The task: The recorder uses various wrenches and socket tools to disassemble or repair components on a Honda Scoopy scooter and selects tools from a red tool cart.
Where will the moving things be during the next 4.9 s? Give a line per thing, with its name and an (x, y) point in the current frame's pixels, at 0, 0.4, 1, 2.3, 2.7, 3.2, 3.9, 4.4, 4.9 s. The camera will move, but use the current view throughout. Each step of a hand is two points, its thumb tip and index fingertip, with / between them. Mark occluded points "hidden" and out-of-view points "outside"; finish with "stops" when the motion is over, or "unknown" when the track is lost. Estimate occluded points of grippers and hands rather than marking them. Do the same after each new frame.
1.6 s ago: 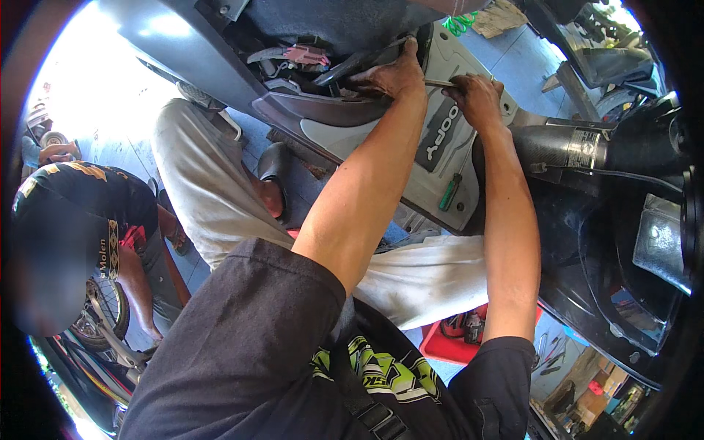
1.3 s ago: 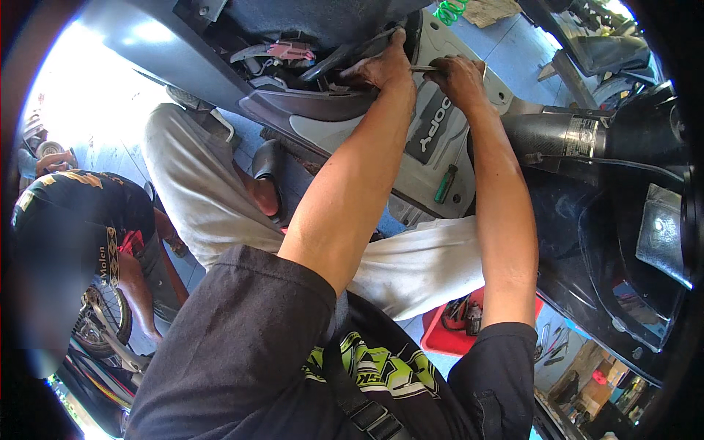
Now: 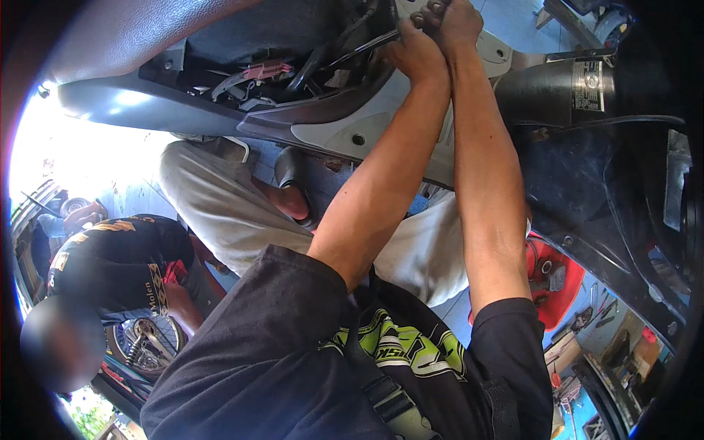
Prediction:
long steel combination wrench: (380, 41) (377, 31) (369, 21) (393, 49) (473, 51) (479, 74) (421, 64) (388, 52) (396, 58)
left hand: (393, 22)/(402, 28) (399, 14)/(413, 14) outside (426, 43)/(407, 48) (477, 77)/(445, 48) (484, 118)/(483, 122) (391, 32)/(378, 49) (347, 31)/(334, 45) (351, 31)/(343, 39)
right hand: outside outside outside (480, 14)/(467, 18) outside (462, 77)/(473, 82) (417, 64)/(416, 56) (387, 52)/(386, 48) (417, 61)/(408, 47)

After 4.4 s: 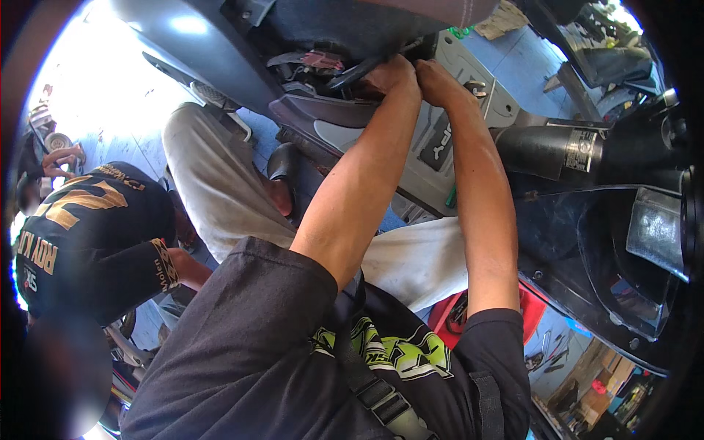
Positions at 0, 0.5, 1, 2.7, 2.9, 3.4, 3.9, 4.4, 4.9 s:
long steel combination wrench: (416, 81) (420, 89) (425, 76) (419, 74) (419, 82) (415, 76) (418, 66) (438, 73) (495, 99)
left hand: (387, 51)/(368, 60) (390, 53)/(378, 58) (390, 57)/(379, 58) (388, 58)/(384, 60) (387, 62)/(375, 66) (393, 59)/(382, 60) (399, 57)/(389, 59) (413, 58)/(393, 69) (465, 100)/(476, 104)
right hand: (415, 81)/(415, 77) (439, 97)/(433, 83) (455, 75)/(460, 74) (481, 52)/(470, 61) (477, 69)/(469, 73) (474, 55)/(470, 62) (485, 33)/(469, 43) (527, 47)/(508, 63) (540, 46)/(528, 50)

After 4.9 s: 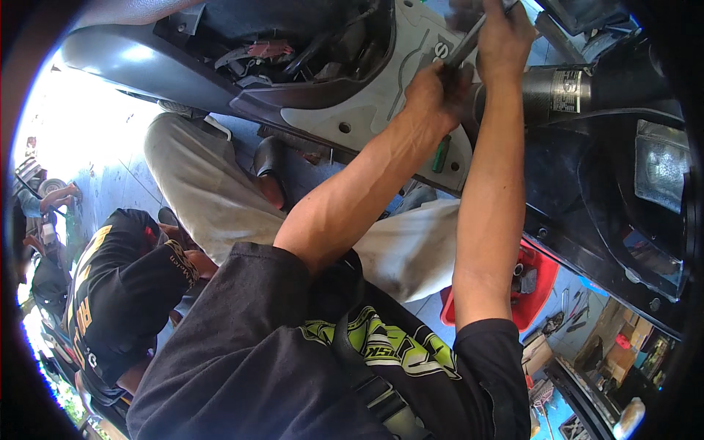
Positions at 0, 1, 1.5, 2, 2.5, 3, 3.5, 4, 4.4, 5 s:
long steel combination wrench: (462, 51) (428, 82) (406, 37) (398, 47) (390, 48) (382, 36) (371, 33) (368, 30) (360, 23) (374, 44)
left hand: (433, 58)/(446, 60) (380, 38)/(388, 45) (390, 53)/(374, 47) (361, 41)/(346, 45) (349, 39)/(333, 54) (342, 41)/(328, 59) (392, 18)/(392, 22) (400, 9)/(415, 1) (386, 1)/outside (401, 28)/(415, 25)
right hand: outside (472, 127)/(471, 106) (448, 1)/(448, 8) (451, 26)/(449, 30) (445, 31)/(439, 34) (433, 10)/(428, 15) outside outside outside (430, 6)/(425, 20)

